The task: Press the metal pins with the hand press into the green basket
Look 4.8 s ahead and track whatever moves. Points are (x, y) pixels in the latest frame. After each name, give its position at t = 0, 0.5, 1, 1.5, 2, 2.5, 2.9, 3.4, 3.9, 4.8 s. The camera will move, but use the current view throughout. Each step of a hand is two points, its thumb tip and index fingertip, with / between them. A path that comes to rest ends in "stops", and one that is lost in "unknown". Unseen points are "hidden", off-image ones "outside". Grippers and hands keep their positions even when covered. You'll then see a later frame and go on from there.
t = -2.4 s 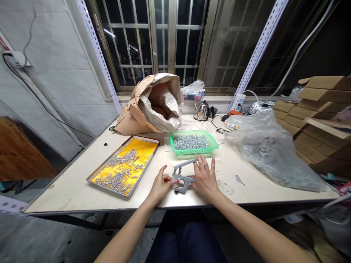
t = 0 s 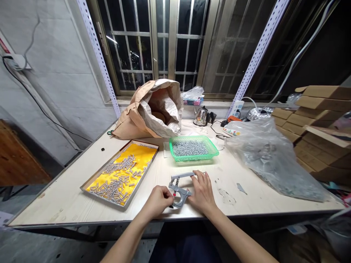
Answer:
gray metal hand press: (184, 193) (181, 192) (182, 190) (212, 189) (197, 186) (187, 188) (184, 188) stops
small metal pin: (173, 197) (172, 195) (175, 191) (180, 164) hidden hidden hidden hidden hidden hidden
small metal pin: hidden hidden hidden hidden hidden (143, 162) (173, 190) (174, 191) (174, 192) (169, 186)
left hand: (172, 199)/(173, 202) (171, 195)/(170, 200) (178, 195)/(175, 197) (182, 161)/(181, 165) (134, 152)/(133, 152) (146, 163)/(145, 162) (174, 187)/(166, 174) (176, 192)/(166, 171) (177, 193)/(166, 171) (168, 187)/(169, 187)
right hand: (189, 188)/(189, 176) (190, 190)/(188, 175) (194, 191)/(193, 170) (202, 181)/(213, 165) (197, 181)/(204, 166) (194, 183)/(196, 170) (188, 187)/(193, 168) (188, 186)/(190, 166) (190, 186)/(191, 166) (191, 182)/(191, 165)

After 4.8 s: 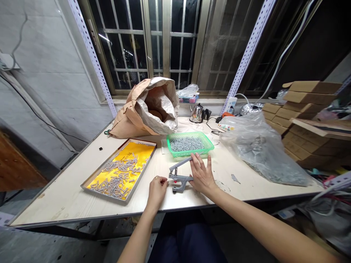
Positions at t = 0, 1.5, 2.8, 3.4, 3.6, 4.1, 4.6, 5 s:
gray metal hand press: (183, 179) (183, 178) (183, 181) (181, 175) (181, 177) (190, 181) stops
small metal pin: (168, 180) hidden (174, 185) (165, 178) (172, 185) (172, 153) hidden hidden
left hand: (167, 182)/(169, 181) (163, 183)/(166, 184) (174, 186)/(170, 172) (164, 174)/(164, 174) (175, 179)/(174, 187) (175, 153)/(175, 155) (134, 153)/(131, 153) (129, 158)/(128, 158)
right hand: (189, 175)/(189, 159) (189, 176)/(189, 159) (189, 177)/(189, 162) (188, 176)/(191, 174) (186, 175)/(188, 170) (196, 177)/(198, 167) (194, 177)/(196, 168) (194, 176)/(195, 168)

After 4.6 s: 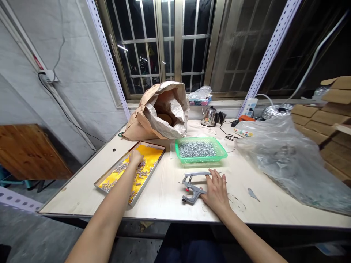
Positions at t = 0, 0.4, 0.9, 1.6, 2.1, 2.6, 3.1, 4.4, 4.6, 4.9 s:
small metal pin: hidden hidden hidden hidden hidden hidden hidden (166, 177) (181, 191) (184, 191)
left hand: (143, 155)/(140, 155) (138, 160)/(137, 159) (143, 158)/(146, 158) (185, 190)/(177, 185) (185, 193)/(181, 186) (185, 196)/(179, 183) (184, 191)/(181, 199) (167, 174)/(166, 174) (184, 190)/(180, 191) (186, 192)/(183, 191)
right hand: (202, 186)/(205, 176) (202, 185)/(204, 176) (202, 186)/(204, 176) (202, 186)/(204, 170) (202, 189)/(206, 172) (203, 187)/(203, 177) (195, 185)/(198, 179) (202, 187)/(204, 175) (201, 186)/(203, 173) (200, 186)/(204, 170)

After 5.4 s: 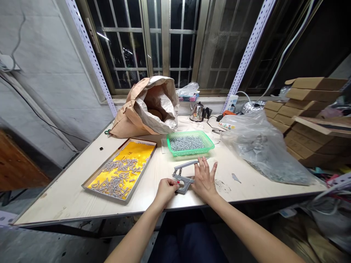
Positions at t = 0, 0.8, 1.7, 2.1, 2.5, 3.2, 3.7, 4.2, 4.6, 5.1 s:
small metal pin: hidden hidden hidden hidden (178, 181) (178, 188) (179, 189) (180, 189) (178, 189) (177, 188)
left hand: (180, 186)/(179, 187) (179, 184)/(174, 189) (146, 155)/(146, 155) (150, 158)/(151, 159) (180, 182)/(177, 183) (181, 190)/(178, 191) (182, 191)/(178, 194) (185, 192)/(181, 194) (182, 191)/(179, 194) (182, 190)/(178, 192)
right hand: (193, 176)/(194, 164) (184, 173)/(187, 167) (191, 179)/(195, 170) (191, 178)/(195, 167) (193, 177)/(194, 162) (193, 179)/(194, 164) (195, 179)/(194, 164) (196, 181)/(196, 164) (194, 179)/(194, 165) (194, 178)/(193, 164)

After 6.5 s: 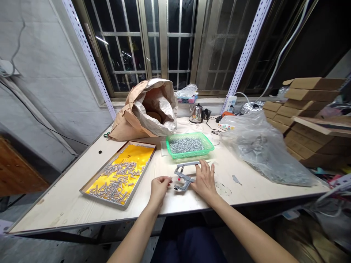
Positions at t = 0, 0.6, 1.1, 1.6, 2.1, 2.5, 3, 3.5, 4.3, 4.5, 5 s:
small metal pin: hidden hidden hidden hidden hidden (168, 177) (175, 178) (181, 179) stops
left hand: (172, 176)/(172, 180) (144, 160)/(142, 160) (140, 162)/(140, 162) (145, 163)/(144, 162) (146, 169)/(149, 167) (168, 177)/(170, 176) (172, 176)/(176, 175) (185, 180)/(181, 180) (183, 182)/(180, 184) stops

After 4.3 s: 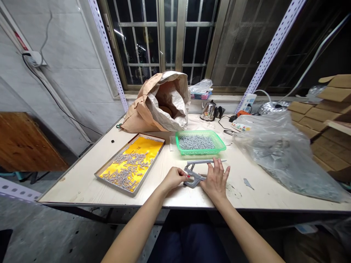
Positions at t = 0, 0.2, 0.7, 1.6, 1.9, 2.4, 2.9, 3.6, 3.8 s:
gray metal hand press: (197, 178) (197, 178) (197, 178) (196, 179) (196, 178) (198, 179) (189, 168) stops
small metal pin: (188, 178) (188, 178) (188, 178) (187, 180) (187, 180) (180, 164) (178, 169) (174, 157) (191, 131)
left hand: (191, 179)/(188, 180) (191, 179)/(187, 180) (190, 179)/(186, 181) (191, 183)/(189, 183) (189, 183)/(186, 183) (178, 162)/(180, 169) (179, 158)/(181, 171) (176, 155)/(176, 157) (190, 134)/(187, 131)
right hand: (203, 173)/(207, 164) (203, 174)/(207, 164) (202, 174)/(207, 163) (201, 175)/(206, 163) (202, 173)/(205, 166) (199, 178)/(202, 169) (194, 164)/(195, 160) (193, 165)/(199, 158) (193, 167)/(198, 158)

